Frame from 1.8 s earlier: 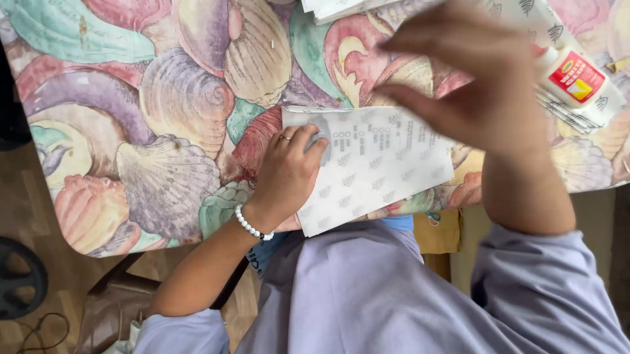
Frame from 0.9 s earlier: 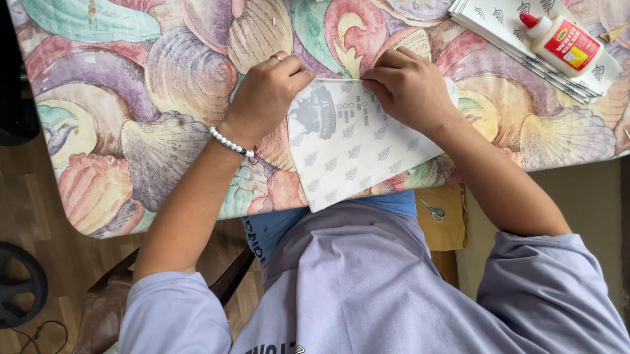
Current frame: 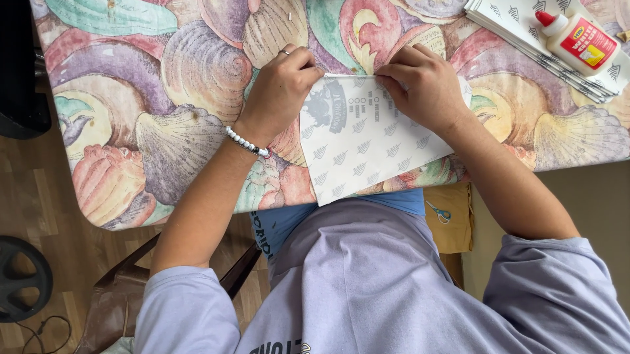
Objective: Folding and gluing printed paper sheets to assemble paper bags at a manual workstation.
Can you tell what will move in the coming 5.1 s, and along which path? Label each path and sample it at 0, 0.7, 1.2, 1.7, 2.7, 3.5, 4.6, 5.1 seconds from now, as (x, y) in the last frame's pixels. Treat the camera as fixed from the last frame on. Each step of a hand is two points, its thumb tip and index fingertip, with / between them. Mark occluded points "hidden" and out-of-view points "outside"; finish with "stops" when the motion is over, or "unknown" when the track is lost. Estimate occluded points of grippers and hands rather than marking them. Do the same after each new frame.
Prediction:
white printed paper sheet: (372, 131) (370, 134) (368, 133) (368, 130) (371, 130) (374, 131) (381, 126) (383, 117)
left hand: (312, 74)/(316, 77) (317, 75)/(318, 82) (300, 79)/(304, 74) (326, 147)/(337, 112) (333, 110)/(345, 82) (335, 100)/(366, 75) (332, 77)/(309, 26) (317, 93)/(324, 90)
right hand: (380, 72)/(379, 75) (379, 85)/(387, 88) (385, 87)/(389, 98) (382, 82)/(386, 87) (384, 80)/(374, 78) (409, 82)/(395, 82) (456, 75)/(450, 76) (458, 98)/(484, 44)

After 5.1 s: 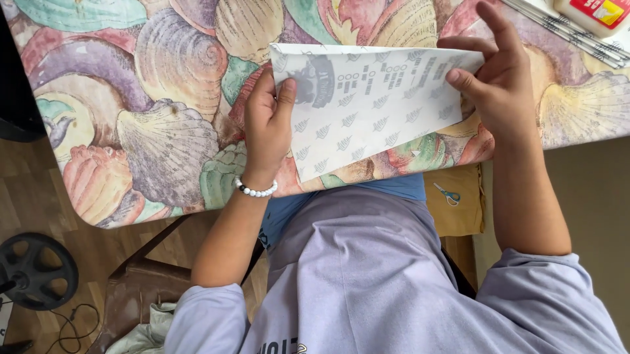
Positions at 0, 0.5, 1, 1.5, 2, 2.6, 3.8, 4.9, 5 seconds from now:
left hand: (291, 79)/(300, 75) (293, 76)/(271, 53) (331, 38)/(346, 27) (325, 55)/(350, 35) (326, 61)/(362, 41) (342, 66)/(376, 43) (359, 82)/(400, 42) (382, 68)/(375, 26) (386, 70)/(375, 28)
right hand: (450, 74)/(478, 10) (442, 67)/(458, 35) (435, 58)/(440, 31) (436, 27)/(421, 35) (429, 46)/(436, 61) (438, 52)/(426, 53) (446, 52)/(423, 47) (486, 160)/(469, 162) (444, 190)/(429, 186)

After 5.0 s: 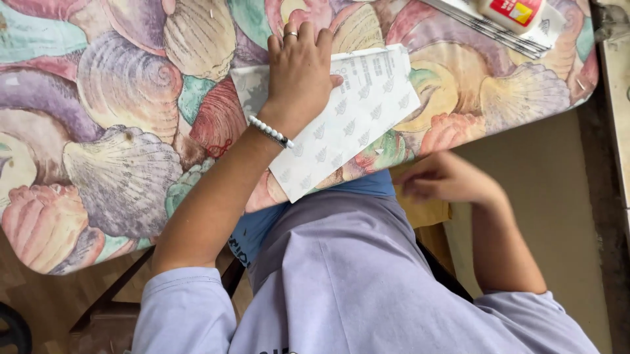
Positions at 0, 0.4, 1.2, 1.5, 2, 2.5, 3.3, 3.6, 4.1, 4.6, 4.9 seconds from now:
white printed paper sheet: (327, 114) (396, 88) (376, 93) (344, 87) (317, 76) (312, 77) (322, 93) (336, 93) (330, 103) stops
left hand: (340, 78)/(325, 40) (348, 82)/(333, 80) (266, 100)/(265, 76) (254, 87)/(254, 63) (230, 90)/(230, 77) (225, 90)/(226, 74) (236, 123)/(244, 122) (245, 138)/(251, 142) (249, 144)/(252, 142) (249, 145)/(252, 144) (247, 140)/(254, 139)
right hand: (409, 184)/(395, 182) (400, 165)/(412, 149) (385, 57)/(368, 37) (352, 45)/(334, 26) (301, 147)/(297, 128) (299, 143)/(290, 129) (302, 133)/(299, 133) (303, 140)/(300, 139) (293, 168)/(293, 142) (298, 167)/(295, 147) (298, 168)/(297, 149)

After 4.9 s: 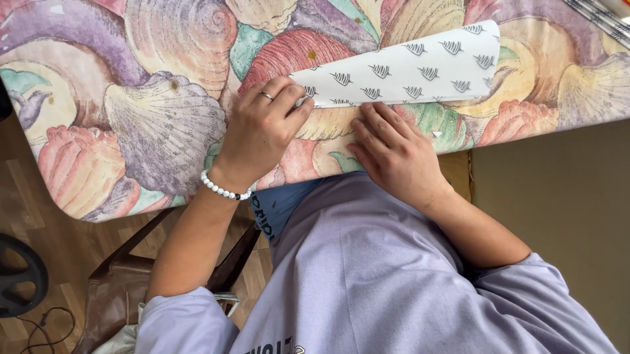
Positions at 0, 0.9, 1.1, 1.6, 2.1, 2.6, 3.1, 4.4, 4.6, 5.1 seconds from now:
white printed paper sheet: (396, 73) (388, 46) (386, 43) (387, 30) (379, 31) (378, 38) (375, 42) (390, 49) (398, 57) (397, 58)
left hand: (302, 104)/(308, 104) (300, 47)/(294, 41) (292, 41)/(289, 40) (288, 43)/(273, 11) (280, 43)/(270, 13) (266, 34)/(270, 29) (270, 50)/(274, 45) (301, 91)/(306, 76) (309, 113)/(319, 105) (311, 119)/(320, 112)
right hand: (350, 141)/(353, 121) (480, 38)/outside (474, 8)/outside (454, 26)/outside (449, 31)/outside (445, 38)/outside (373, 109)/(376, 88) (328, 155)/(332, 116) stops

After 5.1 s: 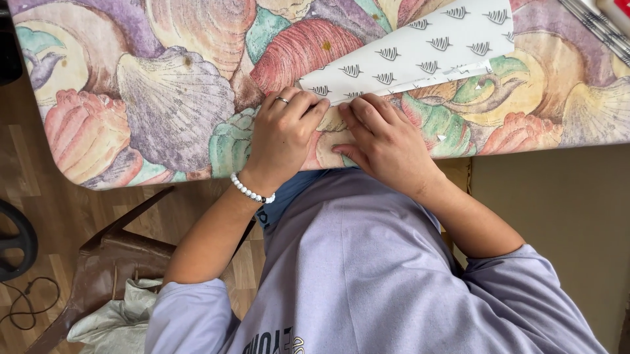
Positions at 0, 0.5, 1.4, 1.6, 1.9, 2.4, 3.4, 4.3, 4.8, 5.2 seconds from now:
white printed paper sheet: (408, 55) (409, 60) (390, 45) (390, 46) (388, 45) (396, 47) (414, 59) (408, 61) (399, 63) (399, 65)
left hand: (318, 108)/(327, 102) (317, 105)/(323, 102) (325, 107)/(295, 81) (320, 107)/(281, 75) (313, 78)/(273, 27) (302, 59)/(299, 28) (315, 104)/(314, 101) stops
right hand: (332, 144)/(342, 107) (340, 143)/(347, 116) (339, 143)/(344, 115) (339, 144)/(345, 114) (340, 144)/(343, 113) (325, 152)/(329, 104) (333, 149)/(341, 114) (376, 89)/(365, 88) (386, 90)/(368, 95) (386, 93)/(373, 93)

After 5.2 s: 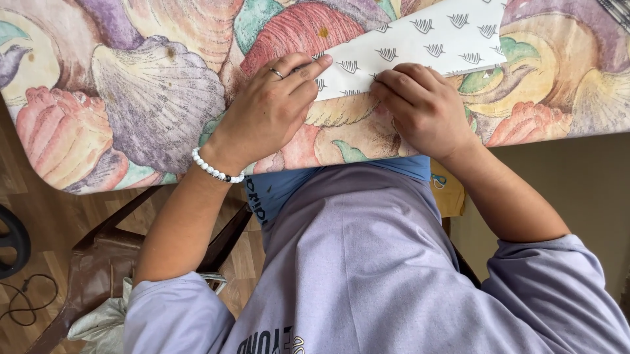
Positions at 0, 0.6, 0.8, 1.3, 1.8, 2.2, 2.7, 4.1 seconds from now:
white printed paper sheet: (406, 53) (406, 53) (405, 54) (404, 52) (411, 47) (396, 49) (402, 47) (418, 42)
left hand: (310, 96)/(311, 94) (307, 100)/(337, 83) (312, 100)/(338, 82) (314, 95)/(332, 84) (328, 94)/(326, 96) (330, 91)/(332, 51) (304, 104)/(343, 86) (348, 95)/(349, 52)
right hand: (391, 85)/(376, 84) (433, 73)/(414, 77) (447, 72)/(419, 76) (459, 71)/(434, 73) (361, 82)/(358, 42) (413, 34)/(414, 10) (428, 75)/(407, 78) (461, 123)/(451, 126)

